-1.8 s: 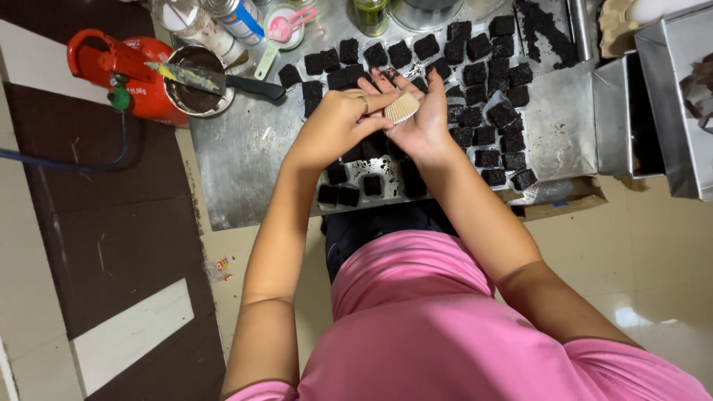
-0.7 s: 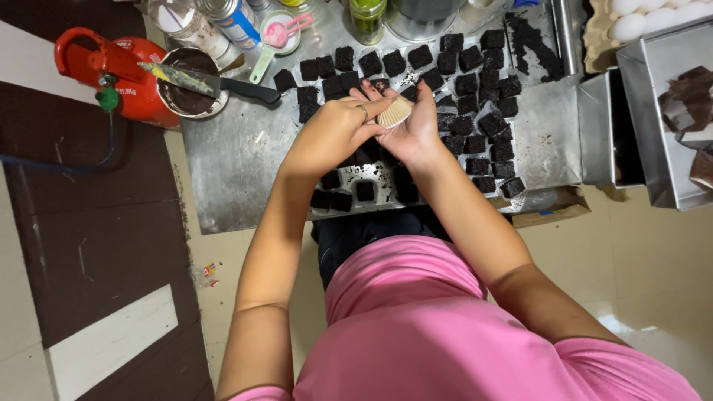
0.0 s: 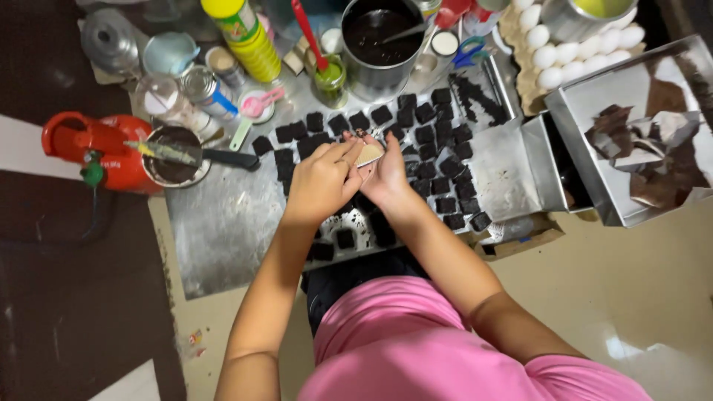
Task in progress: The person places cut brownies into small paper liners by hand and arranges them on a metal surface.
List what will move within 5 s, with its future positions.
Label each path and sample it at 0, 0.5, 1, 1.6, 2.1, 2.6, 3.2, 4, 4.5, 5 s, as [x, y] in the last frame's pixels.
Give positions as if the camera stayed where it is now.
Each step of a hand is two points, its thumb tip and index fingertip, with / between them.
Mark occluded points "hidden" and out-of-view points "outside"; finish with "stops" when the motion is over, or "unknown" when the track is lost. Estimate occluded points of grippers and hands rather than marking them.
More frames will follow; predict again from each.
stack of tan paper liners: [369, 153] [368, 145] [365, 156] [349, 163] [310, 148] [203, 53] [198, 27] hidden hidden hidden
stack of white paper liners: hidden [368, 157] [370, 163] [365, 167] [361, 176] [386, 167] [382, 142] [362, 186] [331, 214] [319, 222]
left hand: [359, 171]/[360, 144] [352, 157]/[362, 138] [354, 167]/[352, 142] [340, 164]/[333, 156] [298, 154]/[296, 150] [202, 71]/[199, 75] [214, 64]/[222, 62] [363, 181]/[362, 170] [334, 206]/[336, 193] [322, 211]/[323, 217]
right hand: [390, 133]/[357, 134] [387, 128]/[359, 131] [391, 125]/[363, 135] [383, 131]/[359, 140] [363, 143]/[353, 157] [392, 143]/[379, 142] [395, 118]/[378, 118] [405, 151]/[389, 135] [457, 139]/[427, 130] [402, 162]/[386, 156]

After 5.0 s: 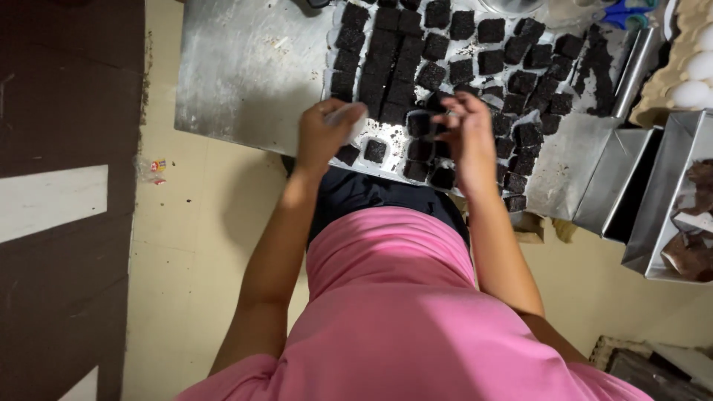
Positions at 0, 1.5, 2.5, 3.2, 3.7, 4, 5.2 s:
stack of white paper liners: [348, 118] [359, 115] [379, 115] [385, 103] [368, 121] [348, 118] [318, 111]
dark brownie square: hidden [398, 118] [394, 122] [394, 114] [404, 108] [417, 94] [387, 122]
white paper liner: hidden hidden hidden hidden [385, 110] [402, 99] hidden
left hand: [359, 107]/[354, 114] [357, 106]/[355, 104] [384, 114]/[382, 110] [384, 102]/[392, 100] [381, 117]/[375, 114] [368, 114]/[367, 112] [333, 100]/[334, 89]
right hand: [479, 111]/[461, 93] [406, 134]/[413, 114] [401, 141]/[411, 109] [399, 132]/[399, 103] [407, 127]/[411, 100] [422, 112]/[426, 86] [394, 140]/[391, 109]

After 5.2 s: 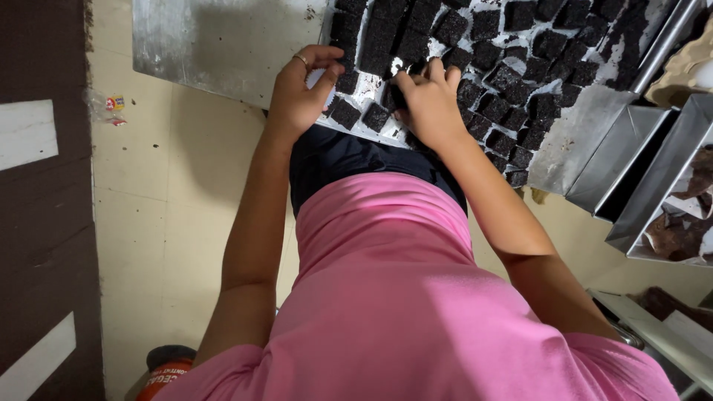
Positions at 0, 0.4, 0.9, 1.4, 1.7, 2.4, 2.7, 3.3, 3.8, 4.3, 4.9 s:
stack of white paper liners: [320, 80] [320, 83] [346, 92] [355, 85] [338, 71] [318, 73] [315, 72] [334, 88] [367, 93] [366, 93] [344, 93]
dark brownie square: [396, 97] [396, 104] [394, 113] stops
dark brownie square: hidden hidden hidden [374, 63] [374, 63] [370, 48] [388, 69] [408, 76] [412, 85] [383, 87] [385, 83]
white paper liner: hidden hidden hidden hidden hidden hidden hidden hidden hidden [377, 99] [372, 85]
left hand: [338, 68]/[339, 54] [319, 82]/[328, 53] [350, 84]/[364, 79] [367, 79]/[355, 80] [344, 66]/[344, 64] [319, 62]/[317, 62] [319, 62]/[314, 60] [335, 81]/[325, 73] [369, 85]/[359, 78] [369, 71]/[369, 91] [340, 64]/[351, 81]
right hand: [398, 117]/[399, 81] [393, 121]/[403, 92] [418, 77]/[423, 64] [402, 78]/[405, 64] [393, 77]/[400, 53] [375, 70]/[364, 58] [394, 98]/[394, 70] [414, 93]/[422, 54] [408, 110]/[414, 75] [386, 99]/[385, 85] [390, 103]/[388, 69]

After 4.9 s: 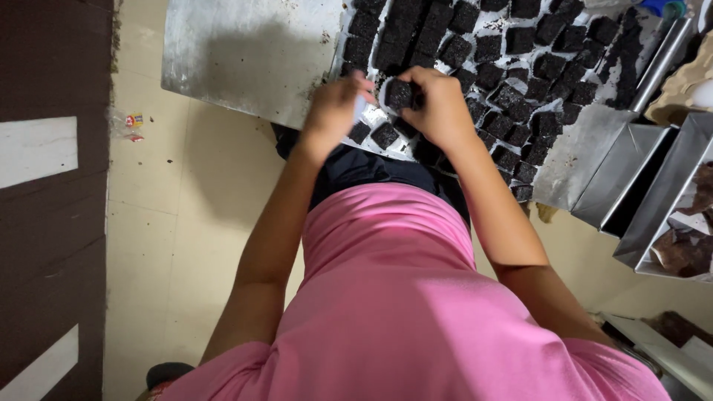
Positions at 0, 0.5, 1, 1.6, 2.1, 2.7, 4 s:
stack of white paper liners: [360, 105] [323, 89] [343, 104] [348, 92] [350, 89] [350, 87] [350, 73]
dark brownie square: [400, 95] [382, 94] [374, 105] stops
dark brownie square: hidden hidden [416, 66] [417, 65] [419, 64] [422, 79] [390, 88]
white paper liner: [387, 97] [375, 98] [367, 112] [370, 114] stops
left hand: [358, 77]/[366, 93] [325, 87]/[331, 67] [351, 99]/[358, 91] [345, 82]/[356, 81] [332, 78]/[352, 69] [330, 76]/[351, 68] [348, 72]/[373, 62]
right hand: [404, 114]/[402, 82] [383, 117]/[393, 80] [382, 115]/[387, 91] [392, 89]/[404, 66] [412, 94]/[408, 64] [422, 96]/[427, 63] [389, 114]/[404, 70]

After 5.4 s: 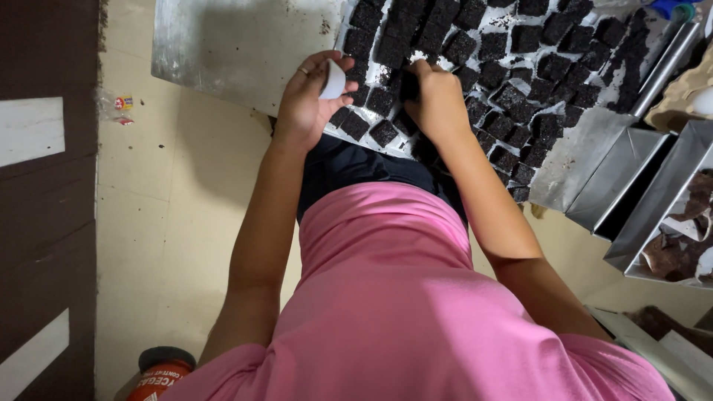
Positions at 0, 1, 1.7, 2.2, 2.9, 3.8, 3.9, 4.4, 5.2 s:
stack of white paper liners: [332, 80] [353, 94] [341, 80] [345, 73] [359, 74] [392, 124] [393, 124] [394, 126] [346, 117]
dark brownie square: [409, 86] [411, 102] stops
dark brownie square: [390, 52] [390, 52] [391, 60] [393, 62] [433, 86] [422, 81] [424, 82] [409, 90] [410, 64]
white paper liner: hidden hidden hidden hidden hidden [394, 99] [395, 99] [393, 87] [394, 67]
left hand: [320, 64]/[335, 53] [361, 89]/[362, 87] [337, 71]/[347, 59] [329, 71]/[344, 59] [355, 72]/[376, 63] [394, 123]/[395, 117] [395, 123]/[393, 121] [396, 117]/[395, 118] [349, 110]/[358, 104]
right hand: [411, 105]/[414, 71] [414, 75]/[420, 49] [396, 77]/[386, 48] [402, 82]/[397, 39] [422, 107]/[440, 69] [439, 81]/[420, 75] [436, 83]/[423, 74] [406, 106]/[419, 78] [405, 83]/[415, 48]

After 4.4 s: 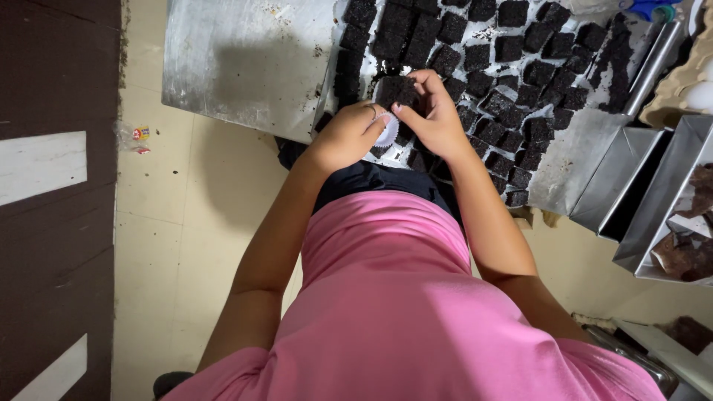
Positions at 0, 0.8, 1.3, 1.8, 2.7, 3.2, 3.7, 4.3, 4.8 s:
stack of white paper liners: [384, 129] [337, 123] [332, 112] [341, 109] [333, 107] [342, 107] [358, 103] [376, 108] [379, 120]
dark brownie square: [397, 94] [397, 69] [375, 80] [376, 87] [376, 87] [376, 87] hidden hidden hidden
dark brownie square: hidden hidden hidden [421, 58] [420, 67] [445, 60] [403, 96] [406, 88] [399, 89]
white paper liner: [381, 91] [381, 73] [366, 84] [370, 94] [370, 94] [370, 94] hidden hidden hidden
left hand: [386, 120]/[385, 122] [340, 116]/[348, 109] [329, 105]/[341, 102] [339, 111]/[348, 99] [345, 104]/[343, 102] [347, 106]/[347, 95] [363, 101]/[359, 95] [379, 93]/[383, 100] [376, 86]/[383, 98]
right hand: [395, 109]/[405, 82] [393, 88]/[401, 54] [374, 101]/[379, 67] [435, 62]/[445, 43] [423, 88]/[427, 57] [448, 81]/[458, 41] [402, 118]/[405, 79] [403, 99]/[412, 82] [392, 100]/[411, 84]

